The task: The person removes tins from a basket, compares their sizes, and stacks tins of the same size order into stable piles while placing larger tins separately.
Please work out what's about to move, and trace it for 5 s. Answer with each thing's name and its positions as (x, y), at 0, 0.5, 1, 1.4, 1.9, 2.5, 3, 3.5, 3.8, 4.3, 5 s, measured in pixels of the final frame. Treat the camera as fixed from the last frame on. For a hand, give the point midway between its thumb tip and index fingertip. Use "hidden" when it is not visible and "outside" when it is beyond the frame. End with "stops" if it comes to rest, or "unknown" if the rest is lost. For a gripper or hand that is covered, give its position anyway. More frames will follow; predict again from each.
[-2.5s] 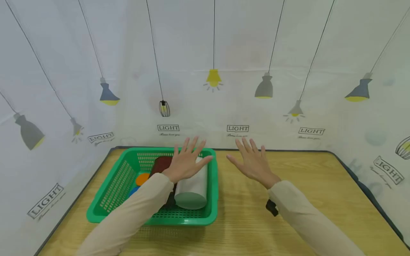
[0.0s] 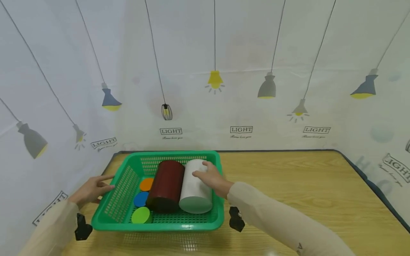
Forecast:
white tin: (197, 186) (197, 186) (195, 186) (192, 186) (189, 186) (188, 186) (187, 186) (186, 186) (187, 186) (187, 184) (182, 178)
right hand: (199, 164) (200, 159) (198, 159) (197, 160) (197, 162) (194, 165) (198, 166) (193, 171) (192, 172) (191, 170) (188, 162)

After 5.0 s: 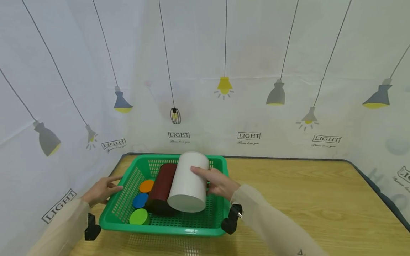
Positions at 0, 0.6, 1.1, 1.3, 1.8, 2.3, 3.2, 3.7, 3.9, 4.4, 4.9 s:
white tin: (189, 182) (200, 181) (229, 177) (240, 180) (271, 178) (294, 182) (304, 180) (303, 179) stops
right hand: (195, 166) (208, 162) (236, 157) (247, 158) (277, 160) (298, 167) (302, 168) (301, 174) (302, 174) (315, 171) (308, 156)

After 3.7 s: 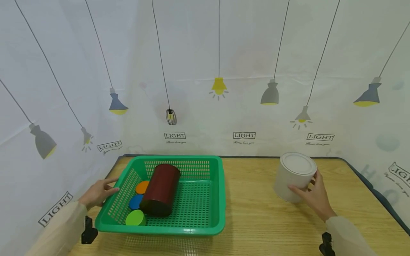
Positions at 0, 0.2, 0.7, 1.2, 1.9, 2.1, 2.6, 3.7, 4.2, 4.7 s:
right hand: (295, 172) (296, 172) (308, 168) (300, 154) (231, 153) (218, 149) (199, 138) (174, 164) (173, 169) (176, 172)

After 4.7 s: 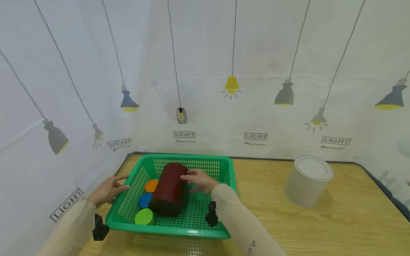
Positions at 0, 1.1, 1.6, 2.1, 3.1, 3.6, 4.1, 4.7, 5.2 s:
dark red tin: (169, 189) (171, 191) (173, 192) (176, 191) (183, 192) (188, 191) (193, 191) (196, 183) (191, 179)
right hand: (185, 172) (181, 176) (183, 178) (186, 173) (186, 174) (194, 169) (193, 174) (196, 166) (196, 159)

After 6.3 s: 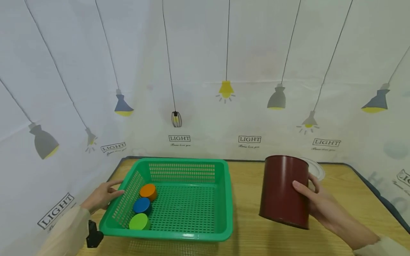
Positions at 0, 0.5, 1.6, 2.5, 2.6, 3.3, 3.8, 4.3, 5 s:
dark red tin: (285, 191) (333, 207) (340, 213) (336, 210) stops
right hand: (294, 172) (344, 188) (338, 207) (334, 203) (337, 203) (371, 178) (291, 160) (234, 159) (177, 166)

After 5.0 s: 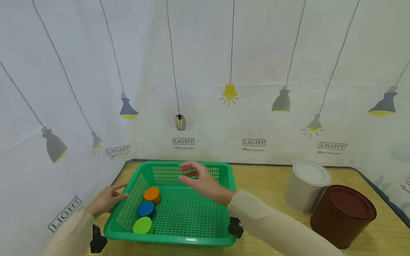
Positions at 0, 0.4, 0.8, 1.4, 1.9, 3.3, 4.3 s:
right hand: (181, 170) (183, 168) (180, 167) (177, 172) (169, 181) (155, 187) (163, 189)

